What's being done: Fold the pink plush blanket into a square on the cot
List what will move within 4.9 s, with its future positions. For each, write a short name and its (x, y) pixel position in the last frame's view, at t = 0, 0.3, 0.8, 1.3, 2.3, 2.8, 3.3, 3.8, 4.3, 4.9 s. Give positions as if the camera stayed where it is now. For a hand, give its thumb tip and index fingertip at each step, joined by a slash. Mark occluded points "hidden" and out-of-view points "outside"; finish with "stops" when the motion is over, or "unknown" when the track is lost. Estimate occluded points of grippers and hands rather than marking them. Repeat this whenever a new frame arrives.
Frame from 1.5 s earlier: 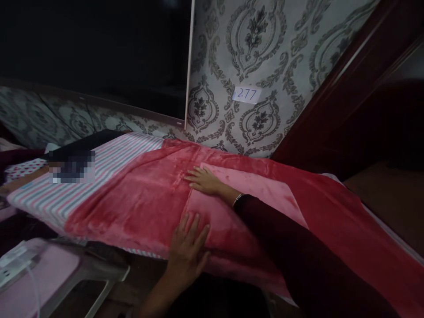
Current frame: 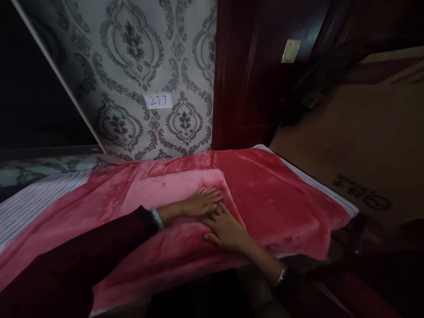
left hand: (217, 206)/(223, 196) (217, 186)/(221, 177) (214, 174)/(217, 173) (219, 215)/(229, 204) (196, 183)/(199, 176) (188, 220)/(198, 210) (173, 191)/(177, 181) (175, 191)/(177, 179) (223, 202)/(228, 192) (219, 176)/(218, 171)
right hand: (200, 237)/(194, 215) (200, 238)/(194, 213) (200, 236)/(194, 213) (201, 227)/(194, 216) (192, 238)/(178, 225) (163, 246)/(155, 235) (163, 250)/(149, 236) (171, 236)/(163, 229) (207, 237)/(199, 219) (207, 236)/(199, 218)

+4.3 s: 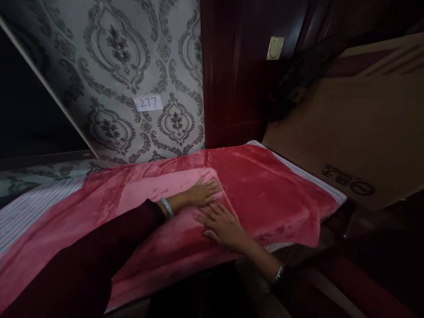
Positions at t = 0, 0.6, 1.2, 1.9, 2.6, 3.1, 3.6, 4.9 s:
left hand: (217, 199)/(222, 189) (213, 174)/(213, 169) (168, 218)/(168, 198) (150, 237)/(148, 218) (123, 260)/(139, 237) (185, 264)/(181, 235) (183, 260)/(183, 235) (133, 249)/(133, 231)
right hand: (202, 234)/(194, 216) (202, 233)/(194, 216) (210, 213)/(203, 203) (213, 215)/(210, 202) (211, 231)/(207, 213) (181, 246)/(172, 230) (192, 224)/(189, 211) (222, 215)/(219, 202)

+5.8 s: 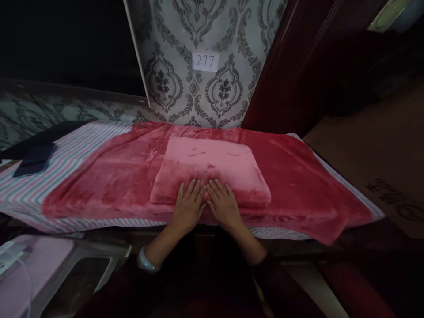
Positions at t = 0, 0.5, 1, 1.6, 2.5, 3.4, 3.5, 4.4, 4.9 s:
left hand: (203, 203)/(206, 187) (173, 196)/(172, 182) (207, 181)/(205, 166) (186, 182)/(183, 168) (155, 177)/(164, 166) unknown
right hand: (208, 200)/(205, 187) (245, 195)/(244, 182) (215, 182)/(210, 170) (239, 181)/(239, 171) (267, 186)/(258, 173) (248, 135)/(247, 129) (235, 141)/(234, 134) (229, 157)/(228, 150) (203, 169)/(197, 160)

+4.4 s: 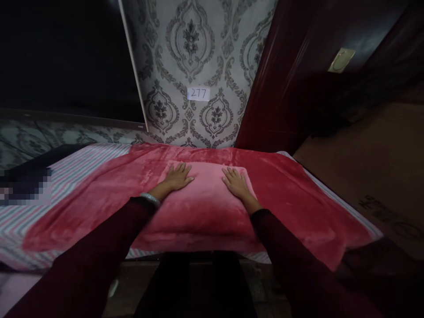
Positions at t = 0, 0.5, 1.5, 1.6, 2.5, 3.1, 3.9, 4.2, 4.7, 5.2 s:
left hand: (193, 178)/(190, 168) (213, 237)/(219, 214) (195, 231)/(202, 210) (192, 234)/(197, 212) (198, 234)/(196, 212) (227, 203)/(232, 192) (237, 176)/(239, 169) (244, 177)/(245, 169) (246, 186)/(251, 179) (245, 171)/(246, 167)
right hand: (224, 177)/(223, 169) (199, 190)/(193, 180) (182, 188)/(173, 181) (174, 196)/(164, 189) (171, 171)/(168, 163) (214, 216)/(209, 203) (214, 214)/(209, 198) (227, 210)/(222, 198) (232, 217)/(227, 201) (232, 217)/(227, 201)

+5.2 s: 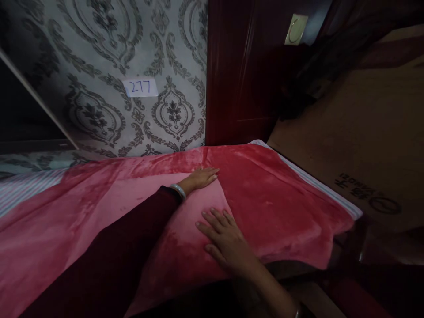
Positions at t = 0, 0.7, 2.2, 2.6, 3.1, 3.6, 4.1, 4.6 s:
left hand: (216, 176)/(219, 169) (183, 221)/(194, 205) (145, 215)/(156, 198) (142, 193)/(148, 184) (151, 218)/(155, 198) (174, 268)/(181, 232) (175, 265)/(181, 231) (159, 267)/(165, 232)
right hand: (204, 245)/(195, 225) (160, 255)/(153, 236) (105, 295)/(96, 265) (105, 292)/(98, 262) (158, 220)/(153, 214) (188, 190)/(185, 179) (200, 180)/(202, 168) (218, 210)/(217, 195)

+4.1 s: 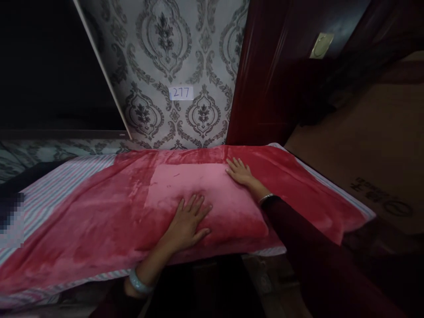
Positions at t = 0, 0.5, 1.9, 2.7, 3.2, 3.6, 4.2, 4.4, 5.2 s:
folded pink plush blanket: (200, 200) (200, 200) (204, 202) (206, 172) (198, 201) stops
left hand: (207, 231)/(211, 207) (198, 227)/(201, 204) (147, 231)/(153, 207) (136, 164)/(134, 153) (159, 160)/(156, 157) (183, 184)/(179, 172) (181, 192)/(180, 178) (188, 219)/(193, 200) (213, 237)/(211, 217)
right hand: (225, 171)/(225, 162) (240, 196)/(238, 185) (259, 215)/(252, 203) (276, 166)/(278, 168) (242, 159)/(240, 161) (219, 180)/(220, 170) (221, 192)/(221, 181) (223, 214)/(220, 199) (181, 188)/(178, 177)

